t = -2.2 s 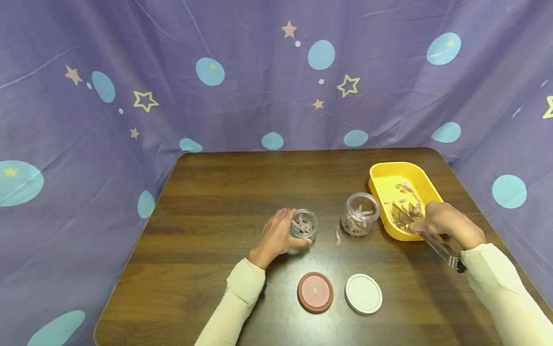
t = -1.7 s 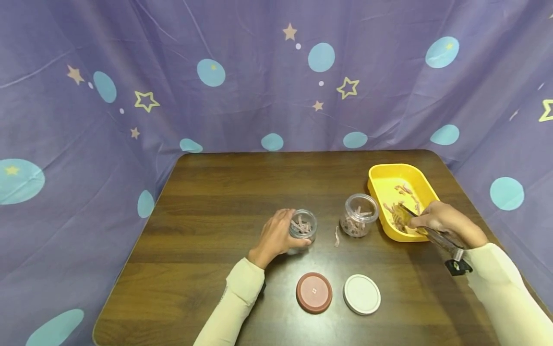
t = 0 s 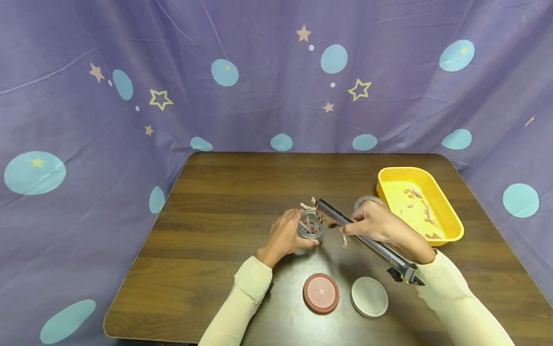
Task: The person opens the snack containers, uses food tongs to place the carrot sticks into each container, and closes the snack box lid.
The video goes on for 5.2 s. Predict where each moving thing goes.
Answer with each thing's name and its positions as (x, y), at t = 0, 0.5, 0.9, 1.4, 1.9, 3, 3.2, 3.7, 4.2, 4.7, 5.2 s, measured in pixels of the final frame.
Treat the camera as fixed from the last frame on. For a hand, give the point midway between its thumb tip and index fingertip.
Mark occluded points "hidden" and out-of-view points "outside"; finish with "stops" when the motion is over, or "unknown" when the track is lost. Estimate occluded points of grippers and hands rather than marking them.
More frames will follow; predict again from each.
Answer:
metal food tongs: (365, 239) (357, 244) (361, 242) (400, 235) (415, 234) (445, 215) (441, 214) (431, 210) (428, 210) (434, 211) (449, 210)
bunch of carrot sticks: (311, 208) (311, 220) (309, 224) hidden hidden hidden hidden hidden hidden hidden hidden
right hand: (348, 230) (338, 234) (342, 231) (383, 222) (401, 222) (436, 209) (434, 207) (424, 202) (418, 204) (423, 203) (429, 206)

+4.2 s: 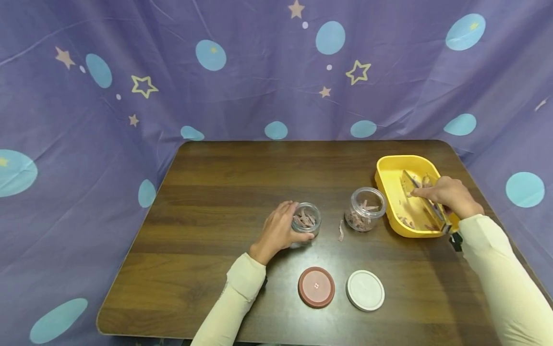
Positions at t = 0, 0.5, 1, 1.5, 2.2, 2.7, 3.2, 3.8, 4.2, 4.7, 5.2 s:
metal food tongs: (428, 203) (434, 204) (450, 204) (419, 204) (349, 236) (356, 238) (400, 232) (428, 251) (435, 268) (466, 300) (457, 310)
bunch of carrot sticks: (416, 183) (414, 187) (419, 182) (379, 168) (308, 210) (307, 217) hidden hidden hidden hidden hidden
right hand: (417, 197) (423, 196) (429, 199) (399, 198) (333, 225) (339, 226) (382, 219) (411, 237) (420, 256) (455, 284) (443, 294)

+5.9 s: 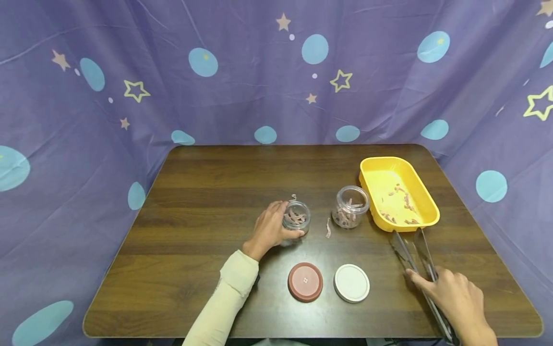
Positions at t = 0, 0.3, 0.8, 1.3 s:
right hand: (416, 281) (420, 283) (425, 257) (375, 255)

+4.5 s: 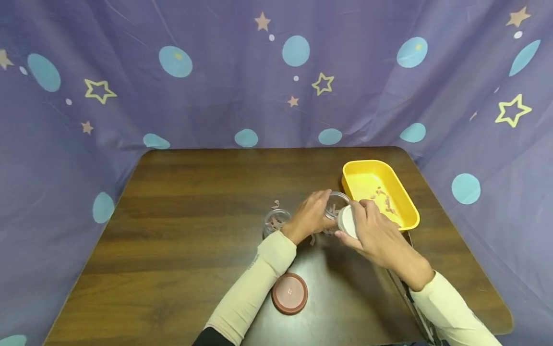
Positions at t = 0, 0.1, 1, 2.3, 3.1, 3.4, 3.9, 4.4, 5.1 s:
white round lid: (351, 222) (347, 212) (335, 204) (339, 207) stops
left hand: (329, 205) (328, 206) (328, 210) (329, 219) (328, 218) (328, 218) (311, 211) (277, 208) (274, 223)
right hand: (337, 221) (334, 213) (320, 205) (329, 209) (327, 213) (327, 212) (334, 209) (294, 252) (271, 299)

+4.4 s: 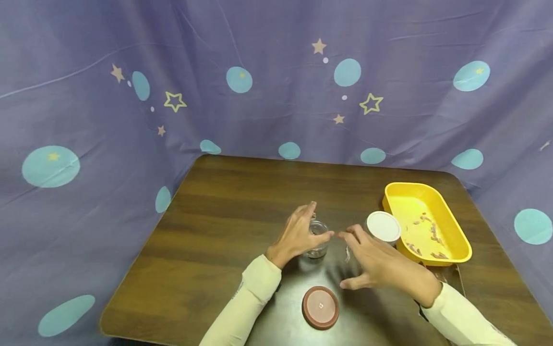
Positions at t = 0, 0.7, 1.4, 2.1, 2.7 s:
reddish-brown round lid: (321, 308) (319, 308) (325, 278) (316, 234) (314, 237)
left hand: (318, 217) (313, 232) (312, 233) (310, 240) (309, 240)
right hand: (333, 260) (306, 305) (309, 280) (304, 234) (305, 239)

